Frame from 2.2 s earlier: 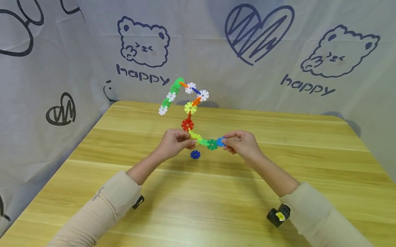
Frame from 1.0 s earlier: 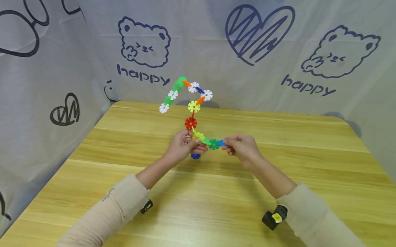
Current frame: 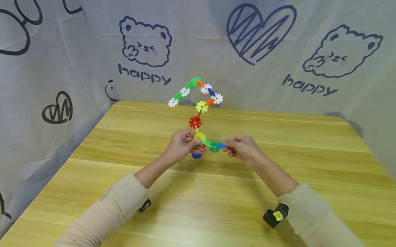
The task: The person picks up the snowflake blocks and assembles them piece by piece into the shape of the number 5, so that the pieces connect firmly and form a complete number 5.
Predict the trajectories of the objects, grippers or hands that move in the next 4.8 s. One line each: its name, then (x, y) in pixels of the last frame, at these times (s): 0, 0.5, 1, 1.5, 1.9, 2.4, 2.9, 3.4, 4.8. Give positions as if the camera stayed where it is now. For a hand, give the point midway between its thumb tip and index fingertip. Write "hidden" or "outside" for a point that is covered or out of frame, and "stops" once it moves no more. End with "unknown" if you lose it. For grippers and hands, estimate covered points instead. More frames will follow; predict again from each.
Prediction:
multicolored snowflake block chain: (202, 107) (199, 102) (196, 98) (194, 96) (197, 100) (195, 97) (195, 98) stops
dark blue snowflake block: (197, 155) (197, 155) (197, 155) (197, 155) (197, 155) (196, 154) (197, 154) (199, 156) (220, 148)
left hand: (198, 140) (195, 135) (190, 131) (186, 128) stops
right hand: (220, 142) (220, 139) (215, 146) (206, 151) (200, 154) (197, 153) (195, 152) (197, 153) (220, 147)

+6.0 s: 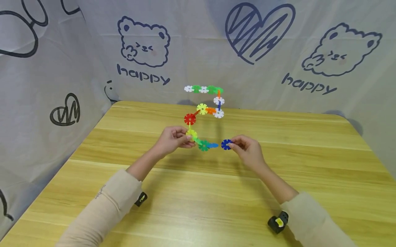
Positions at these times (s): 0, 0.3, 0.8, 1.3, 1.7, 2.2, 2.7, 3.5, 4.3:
right hand: (227, 142) (225, 145) (227, 147) (227, 147) (228, 148) (229, 148) (229, 149) (229, 149) (231, 152)

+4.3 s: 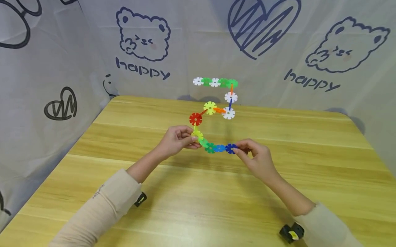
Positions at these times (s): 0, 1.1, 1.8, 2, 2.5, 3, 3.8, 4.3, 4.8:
multicolored snowflake block chain: (210, 108) (214, 110) (214, 110) (214, 110) (214, 113) (215, 114) (216, 112) (218, 111) (224, 111)
dark blue snowflake block: (231, 149) (232, 151) (233, 151) (234, 151) (231, 155) (232, 156) (230, 153) (223, 148) (218, 145)
left hand: (196, 138) (200, 139) (202, 138) (202, 138) (200, 140) (201, 141) (200, 139) (201, 137) (205, 138)
right hand: (231, 149) (232, 149) (232, 151) (232, 150) (247, 120) (237, 106) (232, 107) stops

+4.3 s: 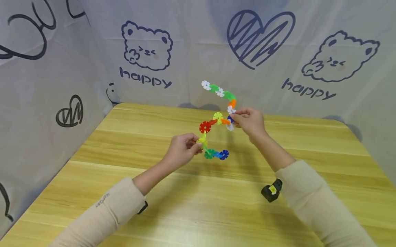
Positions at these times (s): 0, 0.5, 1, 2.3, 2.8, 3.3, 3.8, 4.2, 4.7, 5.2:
multicolored snowflake block chain: (218, 119) (224, 119) (232, 124) (227, 144) (227, 150) (231, 154) stops
dark blue snowflake block: (223, 154) (218, 152) hidden (195, 167) (202, 177) (206, 175) (208, 175) (209, 175) (209, 175) (212, 177)
left hand: (201, 143) (205, 145) (206, 152) (225, 166) unknown
right hand: (230, 115) (231, 116) (229, 121) (214, 128) (212, 137) (215, 141) (218, 140) (222, 137) (232, 149) (234, 154)

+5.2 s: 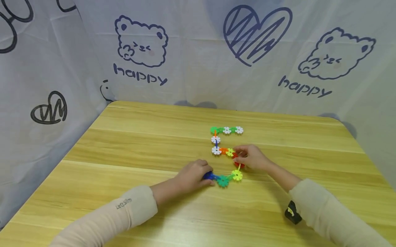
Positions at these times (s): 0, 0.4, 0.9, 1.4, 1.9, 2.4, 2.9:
dark blue snowflake block: (209, 176) (212, 176) (212, 178) (213, 178) (214, 184) (216, 182) (216, 181)
left hand: (212, 175) (216, 175) (218, 153) (219, 149) (215, 148) stops

